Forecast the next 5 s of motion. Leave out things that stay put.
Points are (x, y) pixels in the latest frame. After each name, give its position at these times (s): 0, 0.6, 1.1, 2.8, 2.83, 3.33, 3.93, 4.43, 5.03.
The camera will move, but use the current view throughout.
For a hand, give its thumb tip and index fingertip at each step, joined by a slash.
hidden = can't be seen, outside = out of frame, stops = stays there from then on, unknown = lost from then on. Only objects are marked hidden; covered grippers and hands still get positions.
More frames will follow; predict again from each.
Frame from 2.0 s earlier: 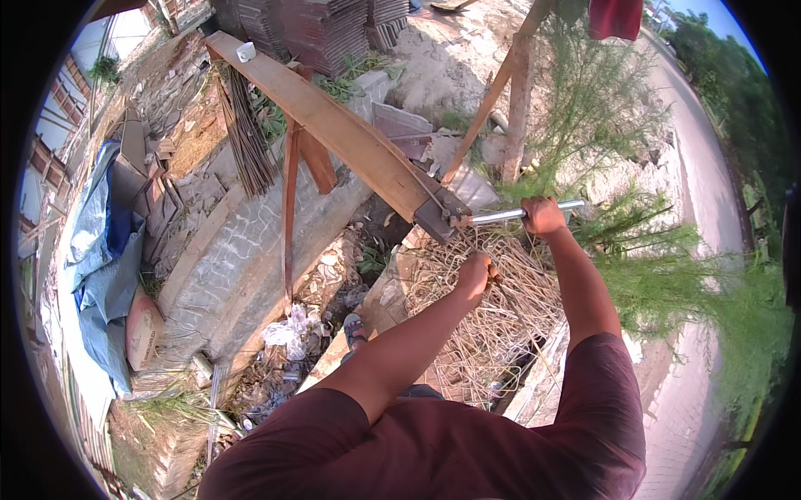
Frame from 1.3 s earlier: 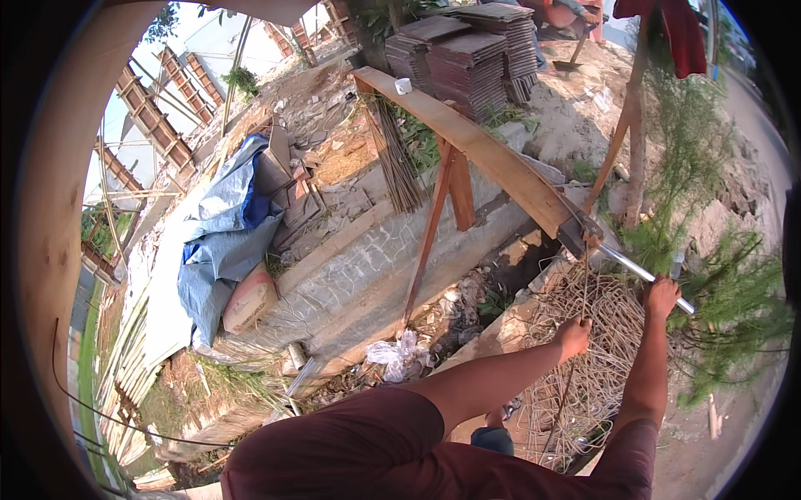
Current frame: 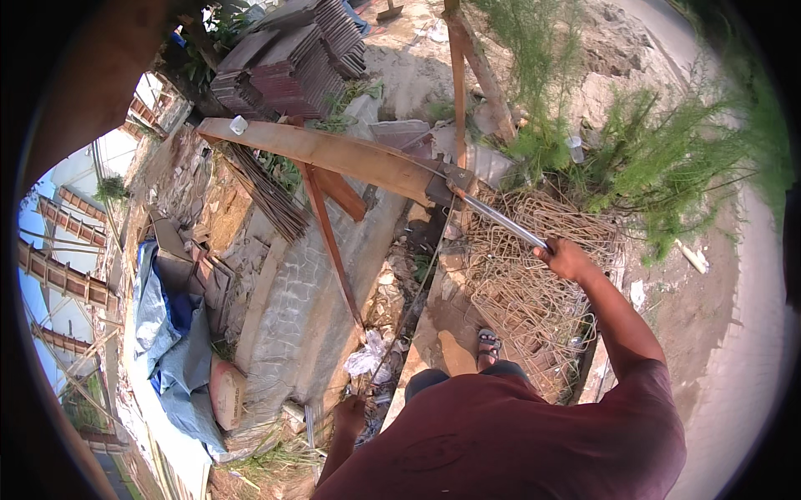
silver rebar bending wrench: (507, 224) (492, 255) (511, 188) (533, 202) (535, 203) (537, 197) (550, 217) (552, 186) (551, 183)
left hand: (363, 399)/(361, 404) (320, 356)/(318, 365) (367, 331)/(360, 337) (333, 288)/(330, 303) (332, 284)/(329, 299) (378, 222)/(377, 236) (372, 221)/(369, 234) stops
right hand: (533, 250)/(549, 256) (508, 283)/(512, 304) (516, 245)/(526, 254) (547, 246)/(557, 250) (545, 246)/(556, 251) (542, 244)/(551, 253) (582, 227)/(592, 226) (576, 156)/(575, 151) (576, 166)/(575, 162)

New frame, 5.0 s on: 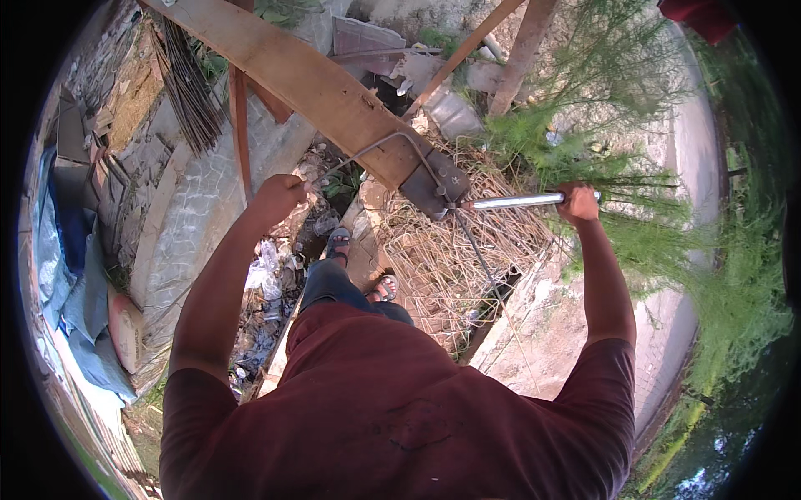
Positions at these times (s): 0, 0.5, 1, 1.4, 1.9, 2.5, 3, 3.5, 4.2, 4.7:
silver rebar bending wrench: (526, 200) (520, 191) (515, 196) (517, 236) (491, 268) (437, 285) (459, 285) (502, 252) (522, 230) (486, 298)
thin steel rebar rod: (427, 165) (424, 158) (411, 131) (433, 197) (418, 189) (421, 151) (422, 171) (426, 166) (424, 164) (448, 193)
left hand: (307, 189)/(299, 199) (308, 183)/(300, 193) (413, 313)/(404, 299) (379, 353)/(377, 358) (293, 312)/(286, 310) (253, 278)/(245, 276) (206, 274)/(204, 269) (201, 262)/(201, 263) (201, 257)/(199, 262) (218, 331)/(220, 336)
right hand: (561, 200)/(561, 195) (556, 196)/(558, 190) (552, 214)/(555, 210) (533, 268)/(538, 264) (496, 299)/(513, 299) (437, 321)/(431, 334) (464, 327)/(457, 342) (509, 302)/(523, 316) (550, 274)/(560, 271) (438, 331)/(437, 344)

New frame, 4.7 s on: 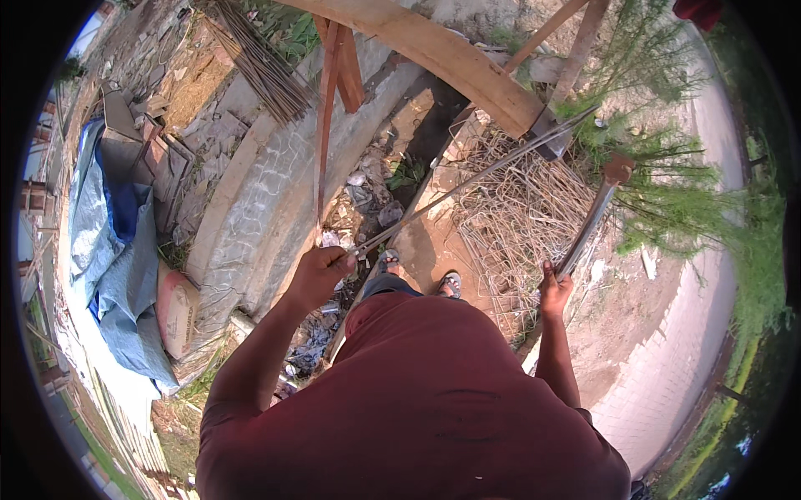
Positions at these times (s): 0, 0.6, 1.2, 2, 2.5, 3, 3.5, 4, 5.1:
silver rebar bending wrench: (588, 227) (633, 206) (672, 228) (592, 156) (575, 134) (611, 118) (611, 114) (531, 181) (583, 122)
thin steel rebar rod: (586, 112) (693, 8) outside (404, 40) (414, 12) outside hidden (374, 6) hidden
left hand: (355, 254)/(350, 266) (571, 134)/(567, 121) outside (413, 50)/(404, 39) (386, 28)/(376, 22) outside unknown
right hand: (550, 263)/(549, 277) (546, 210)/(536, 211) (623, 262)/(619, 269) (585, 203)/(591, 212) (569, 173)/(572, 182) (608, 162)/(613, 174) (588, 143)/(589, 145) (515, 208)/(516, 208) (567, 149)/(566, 157)

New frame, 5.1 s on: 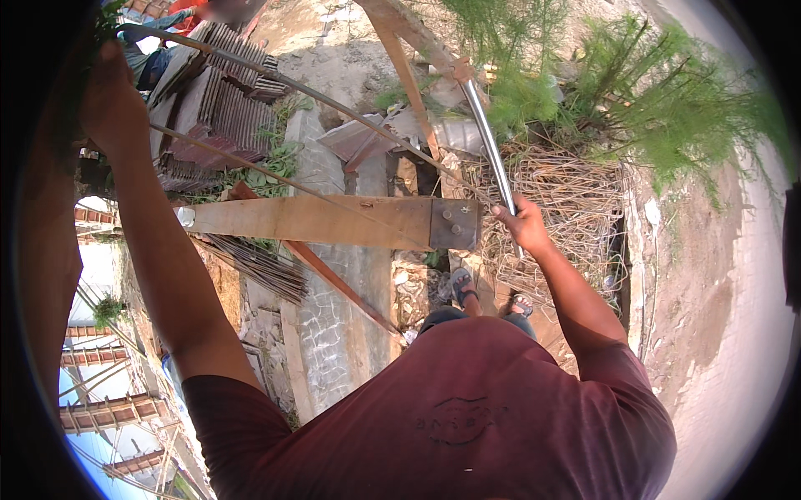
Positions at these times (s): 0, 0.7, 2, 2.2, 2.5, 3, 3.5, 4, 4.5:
silver rebar bending wrench: (493, 156) (488, 172) (510, 198) (504, 192) (531, 166) (565, 189) (549, 158) (547, 166) (577, 237)
thin steel rebar rod: (115, 65) (235, 214) (279, 215) (275, 219) (272, 222) (283, 220) stops
left hand: (117, 61)/(118, 53) (238, 208)/(242, 224) (296, 216)/(281, 206) stops
right hand: (495, 208)/(504, 210) (509, 223)/(526, 222) (514, 226)/(528, 229) (516, 221)/(528, 225) (555, 221)/(566, 221) (610, 169)/(616, 165) (567, 115)/(562, 110) (564, 125)/(560, 121) (615, 230)/(617, 232)

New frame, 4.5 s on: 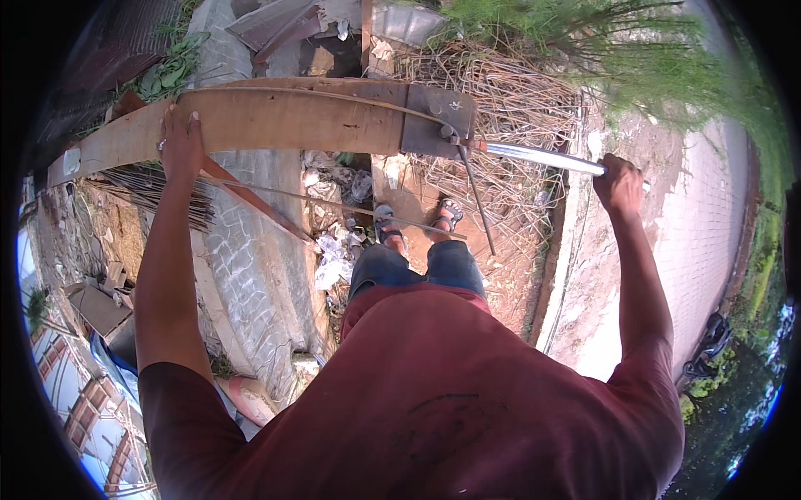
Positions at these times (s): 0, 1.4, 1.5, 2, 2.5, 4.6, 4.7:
silver rebar bending wrench: (557, 160) (505, 213) (512, 212) (496, 166) (492, 151) (573, 143) (571, 130)
thin steel rebar rod: (175, 125) (185, 118) (185, 117) (184, 113) (182, 109) (178, 120) (176, 126)
right hand: (603, 165)/(604, 168) (531, 259)/(544, 261) (533, 256)/(545, 258) (484, 235)/(487, 227) (475, 231)/(483, 244) (610, 150)/(622, 154) (613, 132)/(623, 132)

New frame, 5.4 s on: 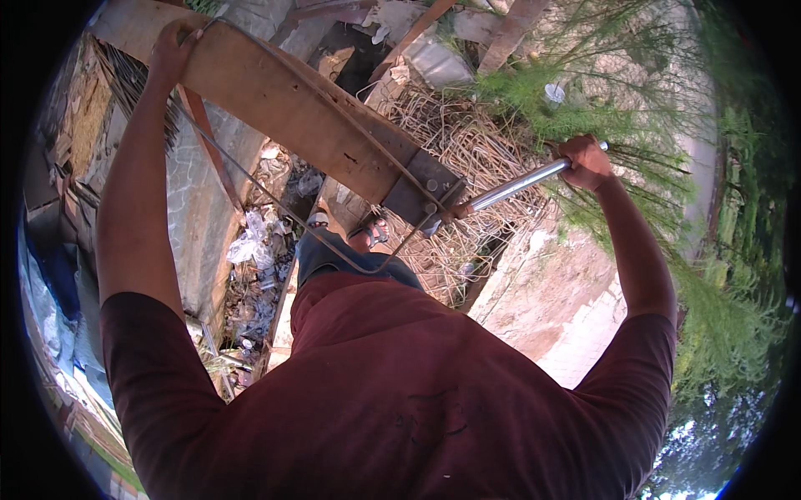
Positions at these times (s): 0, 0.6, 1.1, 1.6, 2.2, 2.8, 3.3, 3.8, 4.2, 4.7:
silver rebar bending wrench: (528, 180) (514, 197) (450, 271) (506, 236) (483, 259) (484, 251) (459, 264) (509, 240) (531, 185) (529, 196)
thin steel rebar rod: (188, 45) (189, 36) (196, 35) (177, 66) (261, 376) (224, 355) (234, 355) (234, 352) (225, 349) (244, 352)
left hand: (198, 30)/(186, 23) (195, 26)/(185, 21) (206, 25)/(196, 16) (297, 211)/(305, 195) (289, 167)/(279, 171) (294, 157)/(282, 164) (296, 160)/(287, 169) (302, 164)/(293, 179) (311, 178)/(304, 186) (314, 182)/(308, 195)
right hand: (564, 165)/(566, 160) (554, 195)/(555, 188) (462, 310)/(465, 313) (491, 263)/(488, 277) (472, 292)/(471, 297) (478, 290)/(480, 294) (480, 303)/(476, 310) (536, 264)/(551, 263) (570, 181)/(572, 173) (572, 182)/(576, 180)

